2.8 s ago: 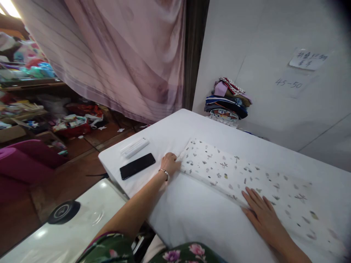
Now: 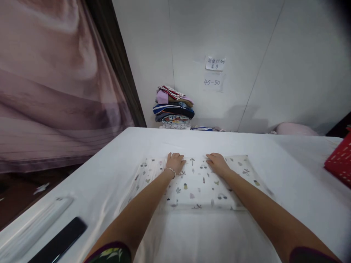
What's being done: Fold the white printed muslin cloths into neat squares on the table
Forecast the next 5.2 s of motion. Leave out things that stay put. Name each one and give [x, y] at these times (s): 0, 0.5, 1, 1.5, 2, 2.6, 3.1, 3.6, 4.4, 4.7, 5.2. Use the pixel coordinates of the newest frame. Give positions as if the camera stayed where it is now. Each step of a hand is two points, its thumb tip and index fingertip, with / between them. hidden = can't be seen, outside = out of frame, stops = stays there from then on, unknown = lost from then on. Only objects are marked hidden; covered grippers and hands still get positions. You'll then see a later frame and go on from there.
white printed muslin cloth: [197, 180] [197, 180] [197, 180] [197, 180] [200, 189] [206, 185] [148, 215] [147, 195] [153, 185] [154, 185] [156, 187]
left hand: [185, 160]/[185, 158] [183, 159]/[184, 153] [176, 170]/[171, 159] [160, 168]/[157, 161] [135, 190]/[131, 187] [151, 186]/[152, 179] [143, 170]/[161, 170] [131, 176]/[150, 174] [132, 184]/[134, 179] [129, 187]/[130, 182] [131, 186]/[133, 186]
right hand: [208, 160]/[205, 157] [207, 158]/[206, 157] [207, 171]/[207, 162] [232, 171]/[232, 163] unknown

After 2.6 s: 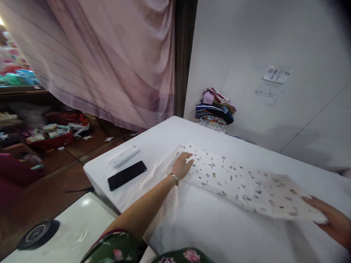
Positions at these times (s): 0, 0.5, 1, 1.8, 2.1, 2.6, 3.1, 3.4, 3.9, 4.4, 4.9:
white printed muslin cloth: [235, 181] [210, 167] [198, 161] [196, 160] [195, 161] [195, 163] [196, 162] [197, 162] [197, 162] [200, 167] [203, 169]
left hand: [193, 160]/[193, 156] [191, 147]/[201, 153] [179, 148]/[191, 153] [176, 155]/[177, 152] [173, 156]/[173, 153] [174, 156]/[174, 157] [176, 155]/[172, 154] [180, 148]/[179, 147] [182, 141]/[181, 139] [178, 160]/[173, 155] [184, 167]/[180, 166]
right hand: [302, 196]/[294, 188] [205, 149]/[206, 143] [183, 169]/[181, 161] [185, 176]/[186, 166] [191, 173]/[193, 163] [208, 170]/[211, 164] [218, 184]/[224, 173] [214, 188]/[221, 173] [223, 186]/[223, 177] [225, 195]/[223, 181] [232, 176]/[228, 172]

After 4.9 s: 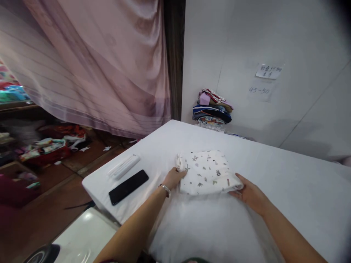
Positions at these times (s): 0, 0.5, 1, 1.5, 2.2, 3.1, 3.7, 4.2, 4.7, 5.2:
white printed muslin cloth: [207, 172] [254, 194] [255, 192] [254, 191] [249, 198] [248, 197] [248, 196] [249, 195] [249, 198] [249, 200]
left hand: [187, 172]/[183, 172] [223, 212]/[221, 214] [224, 188]/[221, 184] [225, 201]/[222, 194] [220, 201]/[219, 199] [227, 155]/[221, 155] [231, 180]/[220, 168] [230, 196]/[220, 175] [222, 199]/[214, 181] [221, 204]/[217, 198]
right hand: [237, 178]/[232, 173] [281, 181]/[282, 174] [247, 220]/[241, 195] [252, 205]/[248, 193] [240, 226]/[228, 213] [241, 227]/[232, 216] [288, 223]/[286, 213] [290, 229]/[291, 218] [287, 236]/[287, 221] [285, 233]/[283, 213]

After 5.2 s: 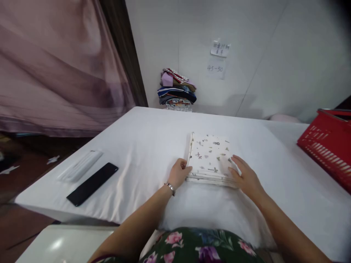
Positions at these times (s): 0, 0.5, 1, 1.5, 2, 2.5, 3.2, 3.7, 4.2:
left hand: [190, 167]/[187, 164] [189, 154]/[188, 159] [192, 153]/[192, 154] [192, 154]/[192, 154] [195, 154]/[194, 156] [193, 150]/[193, 158] [196, 156]/[195, 158] stops
right hand: [231, 169]/[230, 157] [209, 173]/[208, 163] [194, 149]/[196, 152] [194, 148]/[196, 150] [196, 149]/[197, 149] [195, 152]/[194, 154] [193, 134]/[196, 136] [191, 133]/[193, 131] unknown

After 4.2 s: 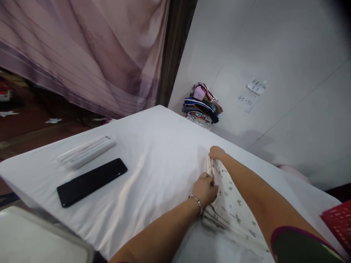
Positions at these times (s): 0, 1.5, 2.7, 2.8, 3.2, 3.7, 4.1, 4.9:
white printed muslin cloth: [230, 199] [230, 199] [235, 195] [237, 197] stops
left hand: [215, 186]/[214, 188] [219, 187]/[217, 188] [213, 189]/[211, 194] [213, 193]/[210, 198] [219, 215]/[213, 218] [213, 215]/[208, 218] [216, 212]/[208, 217] [216, 221]/[209, 220]

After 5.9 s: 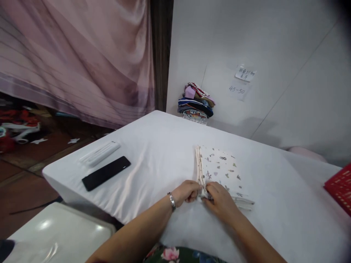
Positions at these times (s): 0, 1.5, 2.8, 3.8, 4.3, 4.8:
white printed muslin cloth: [220, 172] [220, 173] [219, 170] [218, 172] [203, 176] [206, 177]
left hand: [204, 188]/[196, 192] [202, 144]/[203, 148] [204, 163]/[194, 155] [201, 178]/[195, 169] [181, 168]/[179, 161] [193, 179]/[192, 165]
right hand: [206, 197]/[206, 195] [212, 195]/[205, 190] [255, 189]/[252, 192] [242, 195]/[242, 191] [236, 196]/[237, 185] [233, 168]/[231, 162]

